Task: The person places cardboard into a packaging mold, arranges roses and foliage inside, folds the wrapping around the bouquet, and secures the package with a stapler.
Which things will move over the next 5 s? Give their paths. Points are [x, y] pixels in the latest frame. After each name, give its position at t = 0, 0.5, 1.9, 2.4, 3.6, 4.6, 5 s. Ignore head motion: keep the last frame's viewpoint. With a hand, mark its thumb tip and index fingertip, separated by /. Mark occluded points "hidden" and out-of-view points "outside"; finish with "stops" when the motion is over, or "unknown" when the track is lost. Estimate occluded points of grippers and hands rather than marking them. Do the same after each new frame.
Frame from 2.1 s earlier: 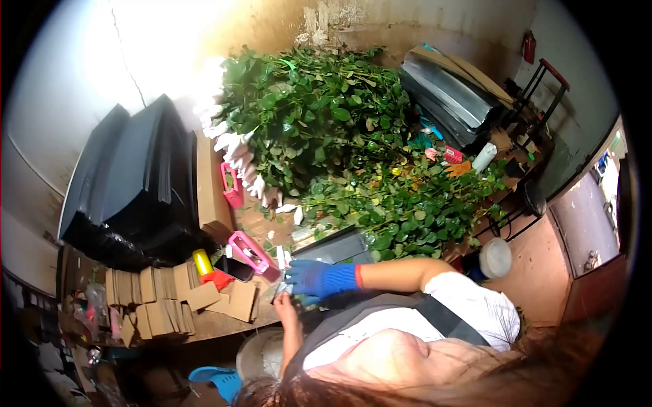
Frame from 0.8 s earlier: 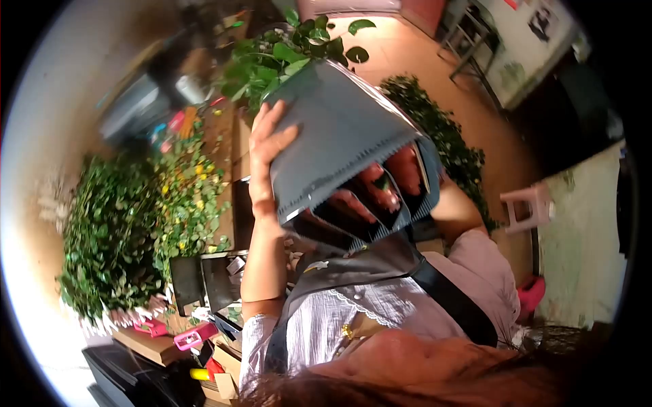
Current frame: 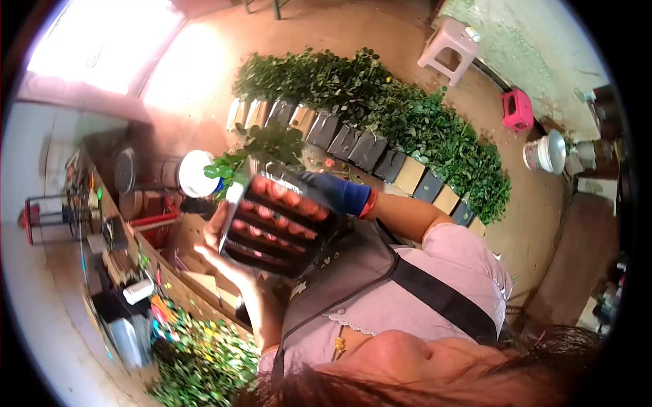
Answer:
rose bouquet wrapped in black sheet: [273, 203] [309, 118] hidden hidden hidden hidden hidden
left hand: [192, 247]/[222, 206] [299, 213]/[296, 217] [182, 360]/[166, 360] outside outside outside outside
right hand: [288, 174]/[272, 183] [319, 127]/[321, 128] [351, 192]/[348, 188] [299, 288]/[296, 284] [303, 396]/[300, 397] outside outside

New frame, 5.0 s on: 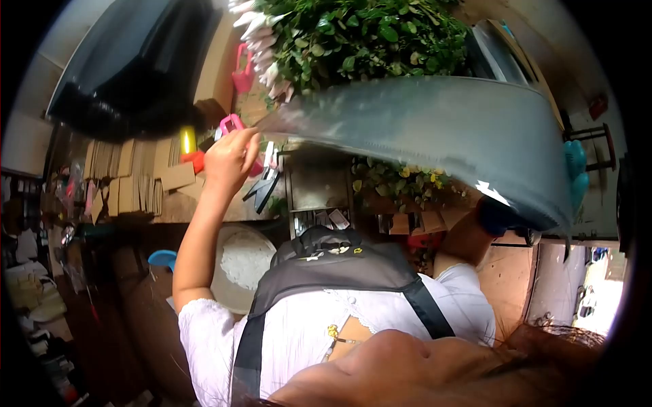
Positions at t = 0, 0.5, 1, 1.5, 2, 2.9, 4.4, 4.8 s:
black corrugated wrapping sheet: [428, 127] [334, 176] [309, 184] [314, 184] [315, 172] [324, 171] stops
small brown cardboard piece: hidden hidden hidden hidden hidden [276, 189] [308, 186] [308, 186]
left hand: [257, 137]/[253, 134] [311, 180]/[312, 195] [291, 190]/[286, 185] [315, 200]/[312, 170] [316, 203]/[314, 172] [298, 175]/[317, 170] [306, 193]/[310, 185] [305, 195]/[308, 186]
right hand: [520, 181]/[539, 139] [375, 110]/[347, 97] [323, 156]/[301, 142] [314, 159]/[308, 137] [311, 218]/[304, 204] [287, 194]/[282, 185] outside outside

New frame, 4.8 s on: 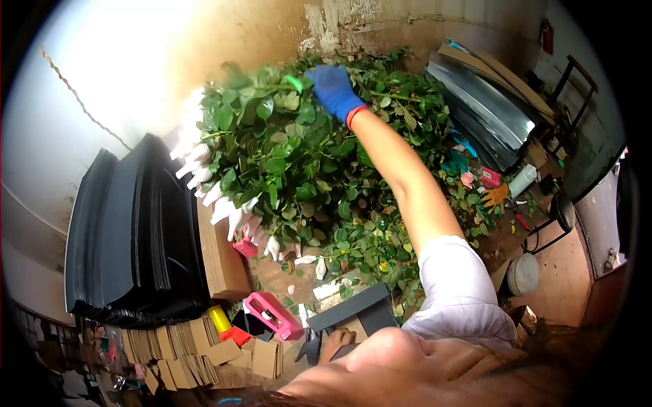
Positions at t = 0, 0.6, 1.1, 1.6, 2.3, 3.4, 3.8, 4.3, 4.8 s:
bunch of white-capped roses: [306, 94] [380, 249] [387, 261] [387, 261] [387, 261] [387, 261] [387, 261] [388, 234] [382, 250]
single white-capped rose stem: hidden hidden hidden hidden [391, 265] [396, 323] stops
right hand: [318, 79]/[311, 77] [400, 241]/[385, 234] [382, 228]/[379, 225] [382, 231]/[377, 221] [388, 254]/[384, 249] [425, 301]/[411, 296] [421, 290]/[414, 283] [393, 221]/[390, 212] [406, 243]/[404, 232]

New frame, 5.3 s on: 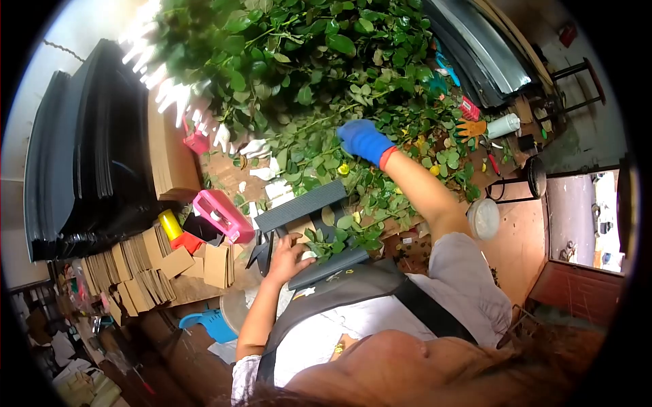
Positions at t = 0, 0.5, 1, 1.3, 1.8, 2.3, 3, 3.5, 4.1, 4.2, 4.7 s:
single white-capped rose stem: [341, 130] [337, 117] [344, 128] [365, 234] [359, 224] [354, 228] stops
bunch of white-capped roses: hidden hidden hidden hidden hidden [296, 42] [284, 36] [329, 142] [332, 156] stops
single white-capped rose stem: hidden hidden hidden hidden hidden hidden hidden hidden hidden [342, 129] [319, 110]
left hand: [312, 261]/[306, 250] [311, 261]/[306, 251] [310, 260]/[305, 252] [302, 253]/[295, 229] [310, 257]/[306, 243] [308, 250]/[308, 243] stops
right hand: [343, 138]/[347, 134] [356, 124]/[348, 115] [400, 132]/[390, 119] [398, 218]/[390, 211] [394, 210]/[386, 204] [349, 140]/[343, 121] [304, 24]/[298, 21] [359, 123]/[356, 122] [363, 171]/[356, 158] [346, 119]/[339, 110] [353, 101]/[343, 95]

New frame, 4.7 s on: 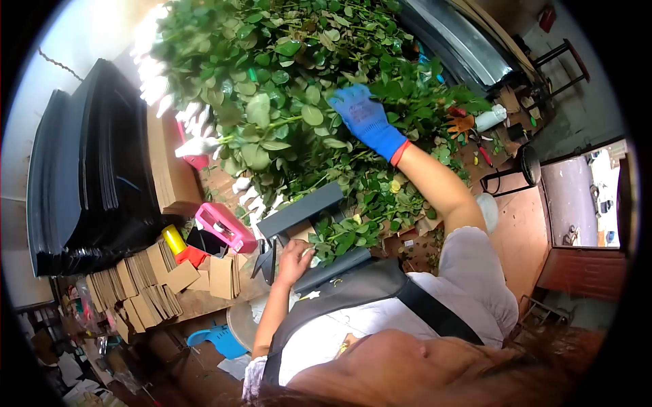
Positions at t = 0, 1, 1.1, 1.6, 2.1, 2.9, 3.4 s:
single white-capped rose stem: [311, 117] [373, 205] [373, 206] [369, 207] [363, 209] hidden hidden
single white-capped rose stem: hidden hidden hidden hidden [321, 145] [364, 201] [367, 202]
left hand: [312, 252]/[311, 246] [310, 246]/[288, 230] [310, 245]/[291, 229] [308, 244]/[292, 231] stops
right hand: [342, 106]/[332, 101] [400, 195]/[387, 191] [401, 195]/[385, 190] [392, 196]/[387, 189] [316, 135]/[307, 125] [383, 193]/[376, 184] [315, 228]/[320, 216]

